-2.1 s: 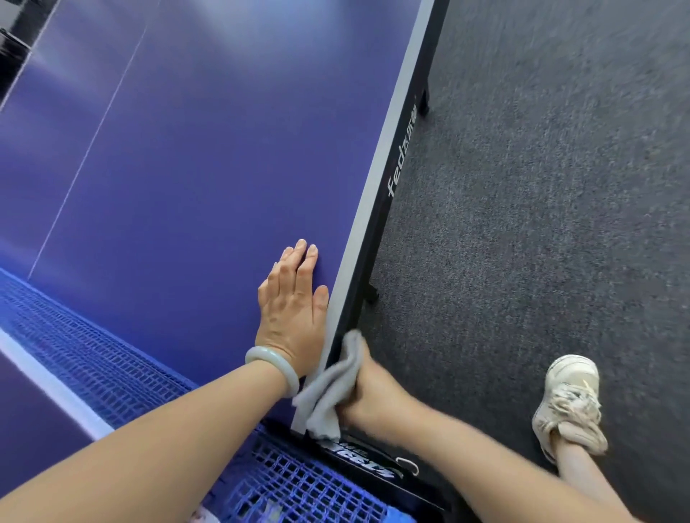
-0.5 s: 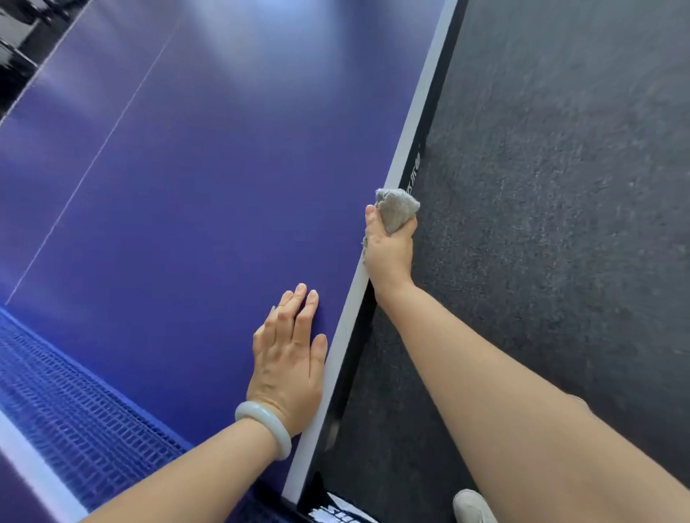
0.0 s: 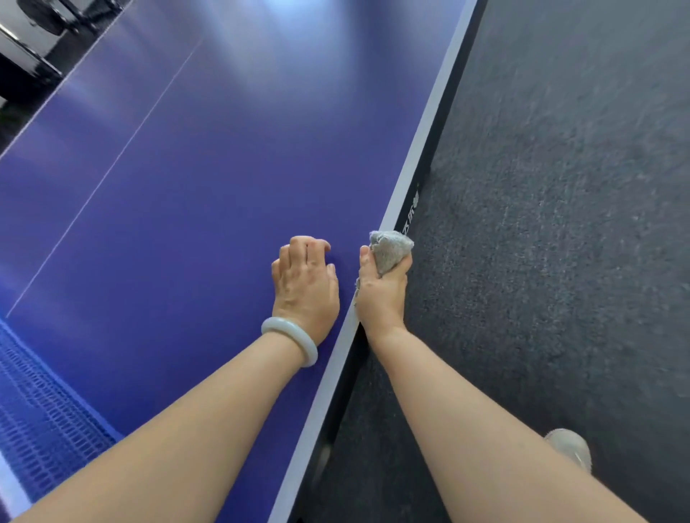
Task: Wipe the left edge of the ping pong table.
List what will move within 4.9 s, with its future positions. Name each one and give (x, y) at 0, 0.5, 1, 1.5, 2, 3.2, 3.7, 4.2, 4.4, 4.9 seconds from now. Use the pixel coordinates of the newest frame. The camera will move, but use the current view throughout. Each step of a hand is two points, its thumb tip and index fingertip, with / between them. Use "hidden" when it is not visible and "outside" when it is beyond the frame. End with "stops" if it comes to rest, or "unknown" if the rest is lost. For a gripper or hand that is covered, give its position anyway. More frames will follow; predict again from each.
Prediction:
grey cleaning cloth: (388, 251) (395, 227) (395, 229) (404, 188) (420, 153) (434, 127) (465, 48) (457, 70) (456, 86) (468, 37)
left hand: (327, 268)/(323, 249) (353, 202)/(350, 171) (354, 202)/(351, 172) (356, 201)/(350, 174) (354, 204)/(350, 177) (419, 79)/(411, 50) (421, 82)/(416, 46) stops
right hand: (361, 248)/(397, 243) (368, 220)/(409, 210) (402, 184)/(382, 210) (384, 176)/(420, 174) (399, 144)/(419, 150) (416, 113)/(433, 118) (452, 36)/(454, 49) (443, 57)/(445, 69) (441, 71)/(445, 85) (455, 18)/(460, 48)

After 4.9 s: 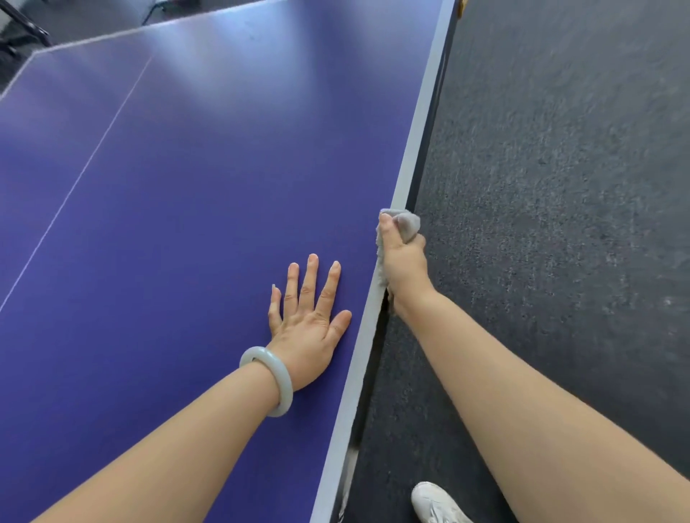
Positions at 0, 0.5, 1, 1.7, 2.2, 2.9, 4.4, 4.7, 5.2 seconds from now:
grey cleaning cloth: (402, 226) (404, 216) (408, 189) (423, 129) (425, 121) (419, 160) (442, 38) (429, 48) (433, 44)
left hand: (342, 309)/(333, 264) (339, 309)/(327, 262) (379, 156)/(370, 127) (382, 162)/(375, 120) (383, 162)/(376, 120) (384, 163)/(376, 119) (419, 61)/(416, 27) (422, 62)/(416, 28) (423, 46)/(415, 26)
right hand: (382, 213)/(394, 229) (383, 203)/(397, 222) (390, 175)/(399, 184) (407, 124)/(433, 109) (409, 110)/(432, 113) (404, 144)/(428, 144) (473, 0)/(442, 16) (436, 47)/(450, 21) (444, 30)/(461, 15)

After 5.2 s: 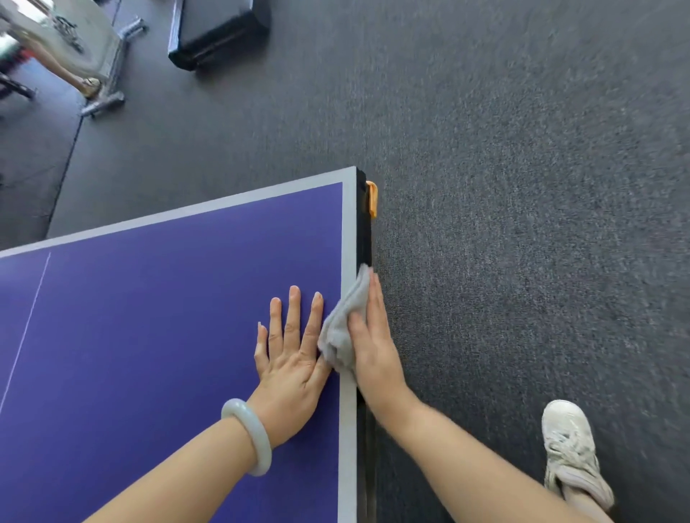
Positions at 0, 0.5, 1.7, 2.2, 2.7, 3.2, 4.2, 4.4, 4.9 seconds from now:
grey cleaning cloth: (342, 326) (336, 286) (340, 211) (340, 232) (347, 202) (349, 279) (352, 412) (347, 316) (349, 358)
left hand: (328, 349)/(313, 297) (339, 352)/(310, 294) (336, 352)/(311, 295) (338, 352)/(310, 295) (335, 351)/(312, 296) (331, 346)/(309, 295) (339, 476)/(313, 399) (340, 450)/(315, 398) (338, 454)/(316, 397)
right hand: (352, 304)/(370, 266) (347, 260)/(373, 230) (351, 200)/(374, 183) (346, 212)/(373, 198) (345, 198)/(376, 187) (343, 280)/(370, 264) (344, 421)/(377, 378) (346, 316)/(373, 303) (345, 361)/(368, 347)

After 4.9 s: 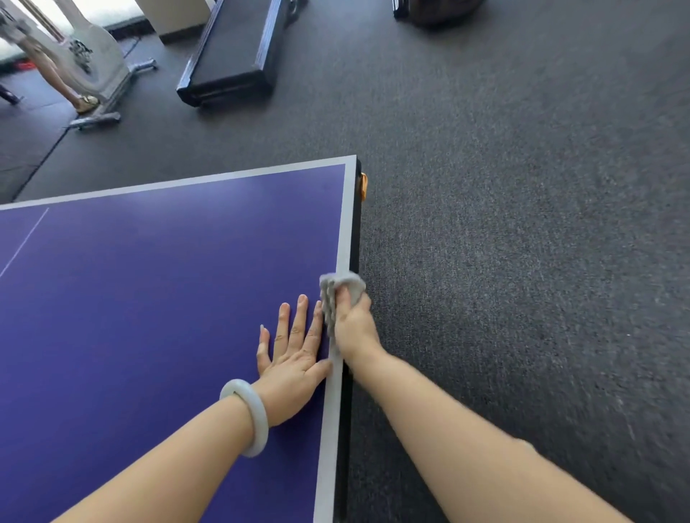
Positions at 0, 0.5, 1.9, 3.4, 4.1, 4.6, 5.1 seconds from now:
grey cleaning cloth: (337, 291) (336, 323) (327, 452) outside outside outside outside
left hand: (325, 354)/(315, 300) (330, 348)/(313, 303) (321, 460)/(298, 406) (307, 452)/(295, 397) outside outside outside
right hand: (338, 283)/(352, 291) (334, 316)/(349, 314) (324, 453)/(343, 418) outside/(347, 495) outside/(342, 492) outside outside

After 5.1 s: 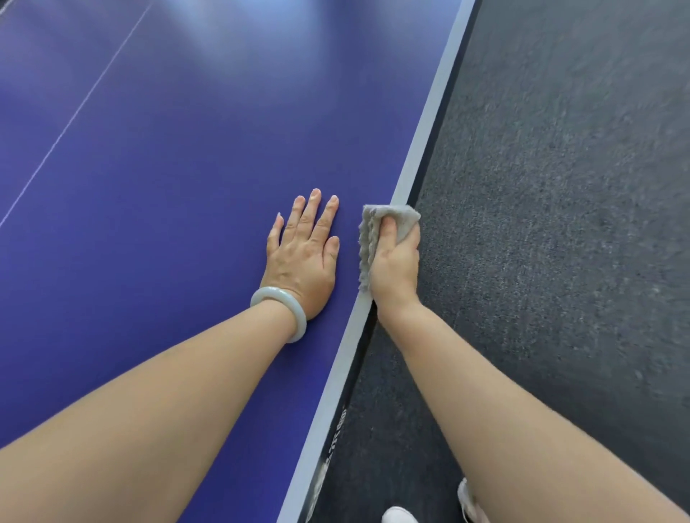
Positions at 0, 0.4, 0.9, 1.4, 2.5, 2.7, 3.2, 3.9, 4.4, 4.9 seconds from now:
grey cleaning cloth: (382, 230) (356, 307) (359, 299) (363, 293) (325, 387) (330, 381) (312, 419) (309, 436) (317, 422) (296, 477)
left hand: (327, 236)/(327, 197) (329, 237)/(329, 197) (281, 361)/(266, 315) (285, 368)/(267, 316) (280, 361)/(271, 314) (281, 360)/(272, 315) (283, 356)/(271, 311) (264, 482)/(246, 437) (263, 479)/(253, 425) (270, 481)/(256, 420)
right hand: (390, 213)/(406, 213) (361, 297)/(390, 285) (363, 293)/(384, 281) (367, 288)/(379, 279) (325, 374)/(360, 352) (328, 378)/(361, 351) (315, 416)/(353, 390) (310, 442)/(349, 408) (315, 429)/(348, 399) (294, 486)/(326, 450)

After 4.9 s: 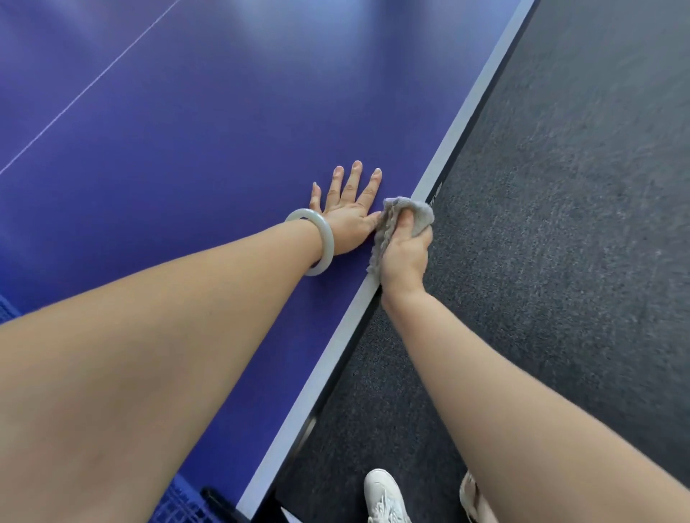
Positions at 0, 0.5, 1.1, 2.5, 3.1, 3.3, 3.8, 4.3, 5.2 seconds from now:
grey cleaning cloth: (397, 222) (359, 291) (333, 333) (364, 273) (337, 327) (394, 219) (477, 74) outside outside
left hand: (383, 210)/(375, 170) (335, 268)/(344, 223) (313, 308)/(307, 260) (312, 309)/(307, 260) (316, 260)/(328, 231) (372, 204)/(367, 167) (464, 79)/(460, 49) outside outside
right hand: (407, 206)/(418, 216) (365, 279)/(393, 276) (342, 308)/(339, 310) (360, 264)/(361, 262) (334, 297)/(357, 295) (395, 193)/(411, 207) (487, 45)/(491, 76) outside outside

